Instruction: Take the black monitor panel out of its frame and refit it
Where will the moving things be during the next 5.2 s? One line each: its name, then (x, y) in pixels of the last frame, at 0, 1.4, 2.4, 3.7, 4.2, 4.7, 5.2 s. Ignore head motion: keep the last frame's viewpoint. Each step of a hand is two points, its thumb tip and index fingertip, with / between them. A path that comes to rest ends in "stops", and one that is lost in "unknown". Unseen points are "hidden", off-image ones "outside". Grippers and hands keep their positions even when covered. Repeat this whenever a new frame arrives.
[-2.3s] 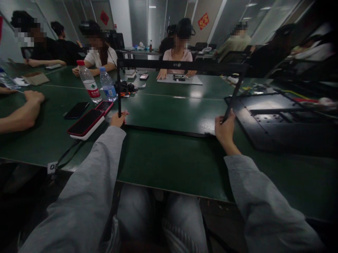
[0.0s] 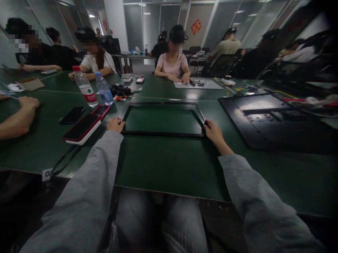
black rectangular monitor bezel frame: (164, 119) (162, 119) (163, 117) (146, 64) (150, 65) (164, 83) (171, 106)
black monitor panel: (275, 120) (275, 120) (275, 120) hidden hidden hidden (169, 115)
left hand: (124, 122)/(124, 120) (124, 122)/(123, 119) (133, 123)/(130, 116) (122, 110)/(120, 116) (122, 111)/(119, 116) (129, 116)/(123, 117) (140, 127)/(134, 124)

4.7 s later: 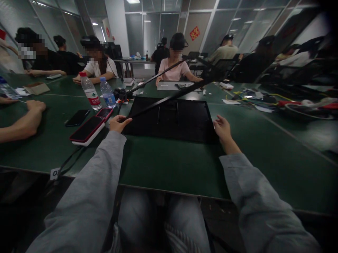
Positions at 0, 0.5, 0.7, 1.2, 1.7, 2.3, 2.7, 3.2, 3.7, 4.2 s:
black rectangular monitor bezel frame: (165, 88) (172, 109) (172, 114) (171, 117) (168, 117) (165, 117) (164, 115) (164, 115) (165, 115) (166, 120)
left hand: (132, 118)/(126, 119) (142, 129)/(137, 126) (142, 132)/(139, 128) (142, 135)/(138, 131) (129, 122)/(126, 117) (127, 123)/(125, 120) stops

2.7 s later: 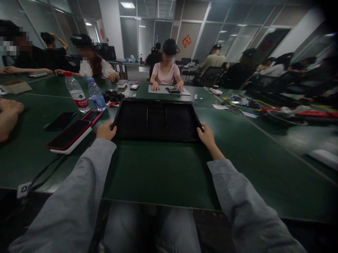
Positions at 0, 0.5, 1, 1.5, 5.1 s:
black monitor panel: (156, 119) (156, 119) (157, 120) (158, 124) (269, 132)

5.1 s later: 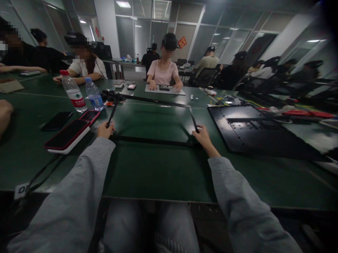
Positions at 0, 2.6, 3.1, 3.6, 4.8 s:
black rectangular monitor bezel frame: (152, 121) (160, 118) (156, 100) (156, 87) (164, 119)
black monitor panel: (259, 129) hidden hidden (187, 116) (165, 118)

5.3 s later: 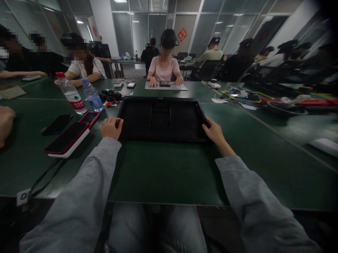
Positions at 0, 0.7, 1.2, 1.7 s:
left hand: (122, 122)/(120, 123) (119, 123)/(117, 123) (118, 123)/(117, 123) (113, 121)/(115, 122)

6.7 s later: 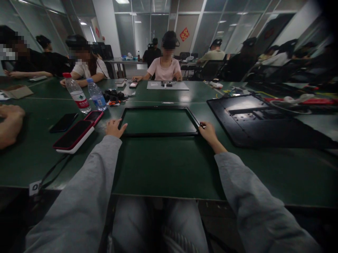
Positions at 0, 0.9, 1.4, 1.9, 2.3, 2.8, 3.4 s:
black rectangular monitor bezel frame: (158, 121) (166, 106) (152, 72) (155, 81) (165, 96) (161, 108) (157, 115)
black monitor panel: (259, 121) (259, 121) (220, 116) (187, 112) (157, 119) stops
left hand: (125, 125)/(121, 121) (132, 128)/(127, 128) (123, 117)/(118, 123) (126, 118)/(119, 122) (130, 125)/(123, 124) (129, 130)/(123, 127) (129, 138)/(122, 135)
right hand: (199, 127)/(198, 123) (276, 129)/(316, 142) unknown

